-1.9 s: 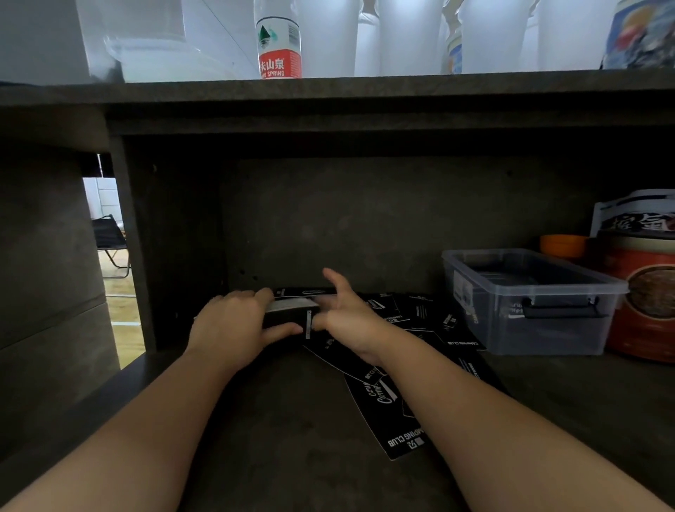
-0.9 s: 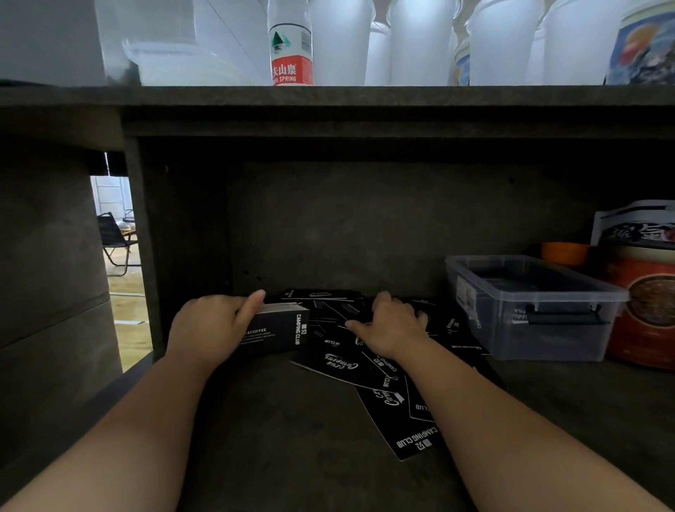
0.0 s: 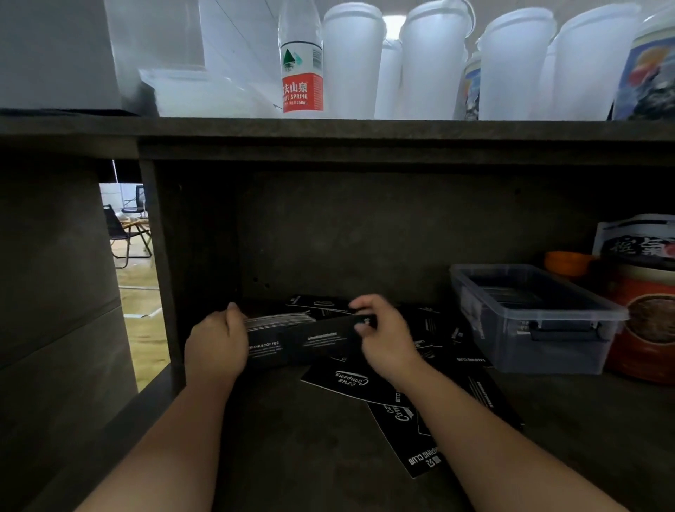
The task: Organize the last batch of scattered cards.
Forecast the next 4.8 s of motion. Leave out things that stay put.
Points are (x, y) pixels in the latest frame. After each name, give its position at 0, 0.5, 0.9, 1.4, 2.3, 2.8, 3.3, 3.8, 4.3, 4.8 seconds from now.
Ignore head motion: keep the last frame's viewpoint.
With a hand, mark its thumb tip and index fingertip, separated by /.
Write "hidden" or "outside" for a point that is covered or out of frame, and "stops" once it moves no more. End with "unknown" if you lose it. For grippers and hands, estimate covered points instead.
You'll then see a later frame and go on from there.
black printed card: hidden hidden (321, 304) (357, 267) (279, 344) hidden hidden hidden hidden hidden
black printed card: hidden hidden hidden hidden (393, 322) (397, 326) (363, 316) (294, 340) hidden hidden
left hand: (229, 301)/(245, 323) (257, 302)/(254, 316) (249, 302)/(250, 318) (245, 302)/(247, 320) (251, 304)/(248, 311) (243, 301)/(247, 317) (240, 301)/(250, 311) (236, 300)/(260, 309) (245, 296)/(264, 310) (233, 311)/(224, 283)
right hand: (362, 325)/(348, 305) (305, 302)/(325, 270) (324, 311)/(335, 291) (371, 282)/(368, 264) (297, 330)/(325, 328) (406, 344)/(412, 340) (397, 300)/(385, 303) (326, 319)/(324, 319) (287, 340)/(313, 289) (288, 347)/(299, 298)

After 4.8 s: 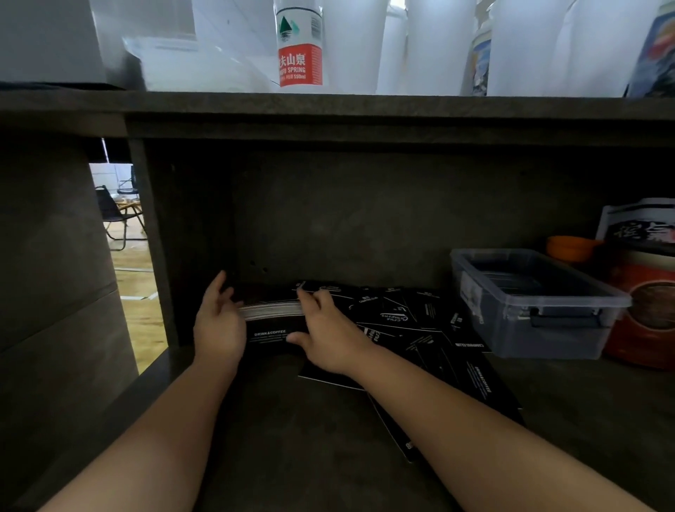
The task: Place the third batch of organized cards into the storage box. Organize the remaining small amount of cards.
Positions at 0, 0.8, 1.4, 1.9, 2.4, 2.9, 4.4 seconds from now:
thick stack of black cards: (272, 324) (248, 322) (501, 248) (524, 289) (513, 295) (526, 297) hidden
left hand: (230, 297)/(221, 269) (189, 288)/(208, 283) (193, 290)/(208, 287) (200, 289)/(215, 288) (201, 289)/(215, 288) (207, 287)/(222, 289) (346, 323)/(357, 311)
right hand: (286, 332)/(297, 283) (260, 330)/(265, 302) (503, 251)/(493, 224) (526, 297)/(514, 290) (510, 304)/(502, 295) (496, 206)/(492, 198) (405, 323)/(405, 295)

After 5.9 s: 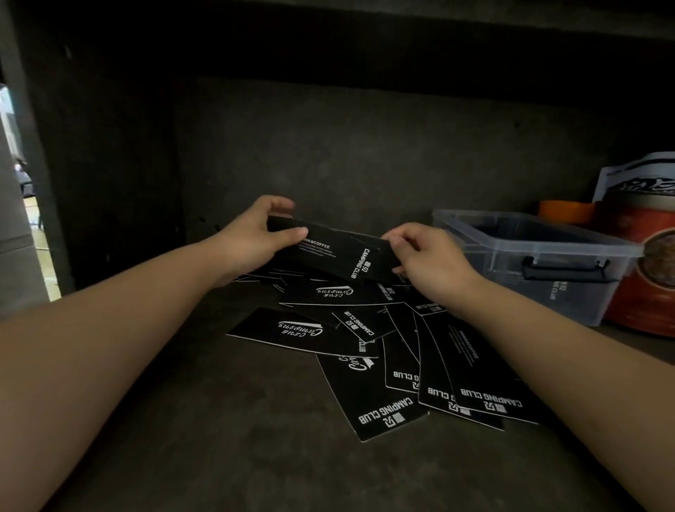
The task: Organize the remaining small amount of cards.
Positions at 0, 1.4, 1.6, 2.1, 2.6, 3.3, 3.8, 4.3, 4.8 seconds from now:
thin stack of black cards: (332, 253) (338, 262) (344, 261) (378, 249) (371, 254) (376, 253) (374, 256) (342, 261) (335, 271)
black printed card: hidden hidden hidden (325, 290) (321, 288) (288, 251) (246, 199) (329, 259) hidden
left hand: (306, 228)/(301, 209) (301, 243)/(302, 244) (311, 239)/(300, 225) (324, 269)/(277, 289) (308, 281)/(291, 288) (252, 265)/(280, 212) (212, 185)/(216, 177) (296, 237)/(298, 231) (305, 249)/(299, 247)
right hand: (388, 236)/(376, 243) (394, 241)/(381, 248) (385, 253)/(383, 255) (424, 245)/(407, 241) (413, 250)/(398, 249) (415, 259)/(405, 234) (412, 256)/(399, 248) (394, 245)/(380, 249) (373, 248)/(365, 254)

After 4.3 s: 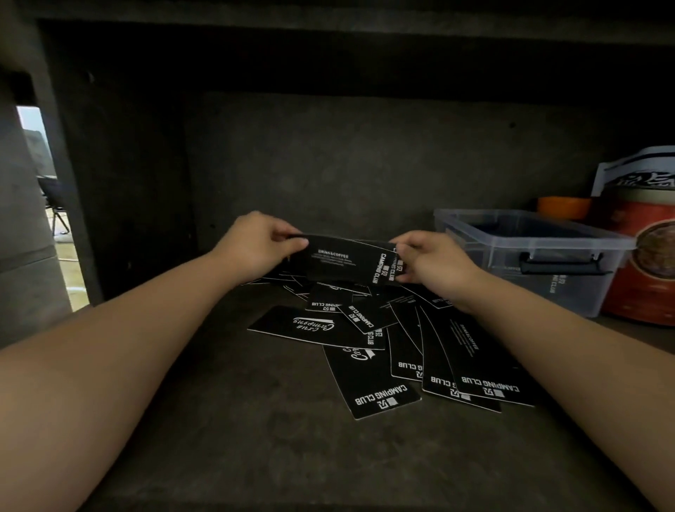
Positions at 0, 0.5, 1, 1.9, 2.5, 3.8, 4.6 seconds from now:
thin stack of black cards: (348, 262) (341, 271) (349, 268) (377, 237) (373, 240) (372, 249) (379, 258)
black printed card: (313, 326) (313, 326) (313, 326) (313, 326) (313, 326) (313, 326) (299, 262)
left hand: (304, 240)/(305, 235) (313, 251)/(307, 250) (309, 248)/(320, 241) (326, 293)/(306, 294) (336, 289)/(316, 290) (331, 276)/(309, 222) (281, 267)/(288, 248)
right hand: (398, 245)/(384, 249) (377, 248)/(370, 254) (384, 255)/(368, 249) (409, 238)/(401, 232) (404, 238)/(395, 234) (402, 244)/(392, 239) (416, 256)/(399, 244)

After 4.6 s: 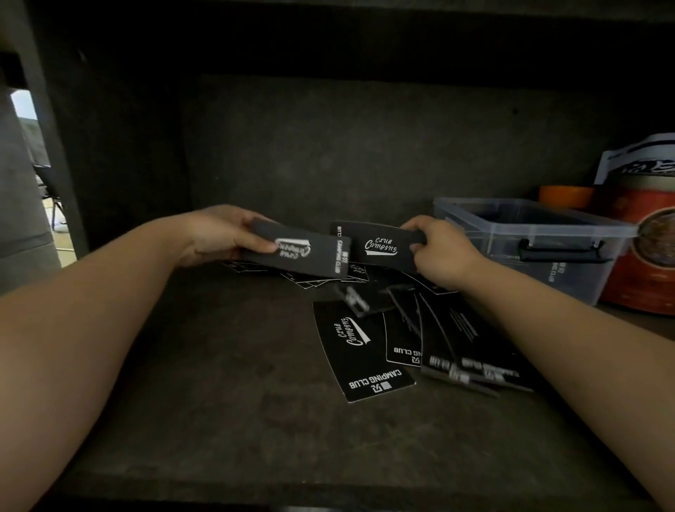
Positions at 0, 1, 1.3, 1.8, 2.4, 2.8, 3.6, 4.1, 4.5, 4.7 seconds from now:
thin stack of black cards: (378, 246) (340, 257) (337, 252) (373, 222) (374, 244) (388, 241) (375, 247) (346, 254) (338, 258) (330, 262)
black printed card: (296, 249) (327, 258) hidden hidden hidden hidden hidden hidden hidden hidden
black printed card: (360, 347) (360, 347) (360, 347) (360, 347) (344, 364) (305, 196) (327, 216) (341, 253) hidden hidden
left hand: (278, 254)/(285, 235) (315, 249)/(296, 245) (331, 243)/(327, 198) (341, 240)/(322, 190) (324, 338)/(336, 310) (302, 208)/(313, 194) (315, 243)/(328, 186) (322, 252)/(318, 221) (331, 254)/(309, 257) (333, 258)/(325, 256)
right hand: (415, 244)/(398, 232) (371, 254)/(364, 252) (372, 255)/(353, 249) (403, 225)/(395, 228) (400, 247)/(390, 237) (417, 236)/(408, 234) (414, 235)/(405, 227) (377, 239)/(378, 230) (370, 253)/(358, 231) (353, 268)/(346, 221)

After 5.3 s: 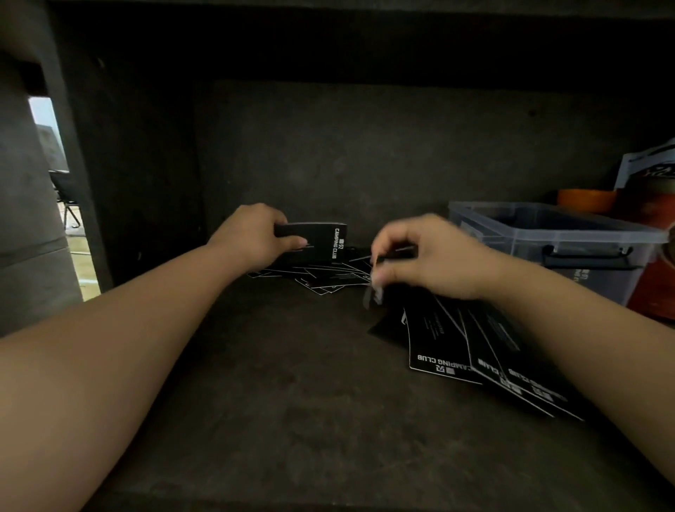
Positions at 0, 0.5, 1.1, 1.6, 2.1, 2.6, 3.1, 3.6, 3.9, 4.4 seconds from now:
thin stack of black cards: (306, 243) (311, 245) (344, 266) (340, 265) (314, 262) (333, 265) (335, 262) (313, 217) (315, 237) (315, 227)
black printed card: (403, 283) (357, 278) (351, 271) (348, 268) (372, 255) (364, 266) (335, 262) hidden hidden hidden
black printed card: hidden hidden hidden hidden hidden hidden (399, 273) (373, 275) (372, 274) (364, 265)
left hand: (306, 238)/(293, 240) (304, 246)/(296, 253) (342, 269)/(342, 264) (333, 265)/(333, 260) (334, 216)/(333, 257) (342, 230)/(339, 257) (315, 258)/(336, 248) (301, 210)/(301, 217) (303, 227)/(308, 221) (302, 219)/(307, 216)
right hand: (366, 276)/(368, 264) (381, 284)/(379, 280) (389, 259)/(382, 234) (381, 261)/(390, 265) (412, 213)/(413, 227) (389, 252)/(397, 246) (401, 283)/(413, 262) (385, 291)/(384, 258) (387, 293)/(392, 256) (381, 289)/(379, 246)

